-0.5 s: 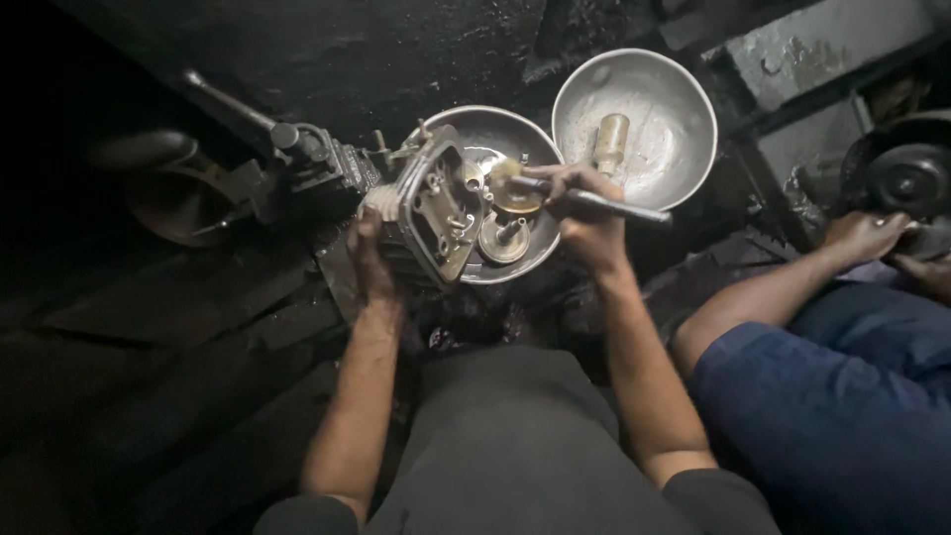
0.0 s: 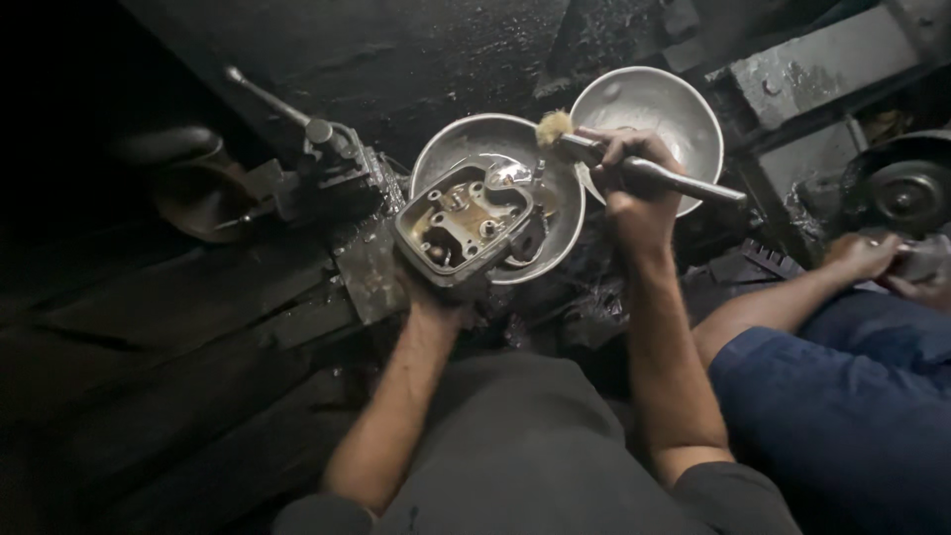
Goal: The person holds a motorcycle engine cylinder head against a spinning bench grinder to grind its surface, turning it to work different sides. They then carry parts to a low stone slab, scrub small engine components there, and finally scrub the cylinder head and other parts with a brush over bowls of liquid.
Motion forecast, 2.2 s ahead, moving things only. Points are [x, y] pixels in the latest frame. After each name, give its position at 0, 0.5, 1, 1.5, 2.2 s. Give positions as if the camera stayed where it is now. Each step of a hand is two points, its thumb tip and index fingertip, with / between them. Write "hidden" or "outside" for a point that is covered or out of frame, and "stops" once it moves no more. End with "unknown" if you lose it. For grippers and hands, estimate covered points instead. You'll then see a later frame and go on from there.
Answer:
finned metal cylinder head: [464, 224] [495, 259] [500, 252] [440, 239] [374, 305]
long-handled cleaning brush: [642, 165] [545, 190] [582, 202] [501, 305] hidden
left hand: [436, 222]/[448, 202] [434, 244]/[476, 222] [422, 230]/[458, 224] [382, 224]/[400, 211] [362, 314]/[402, 286]
right hand: [594, 173]/[606, 161] [537, 220]/[519, 187] [535, 219]/[526, 195] [491, 307]/[466, 278] [502, 276]/[477, 241]

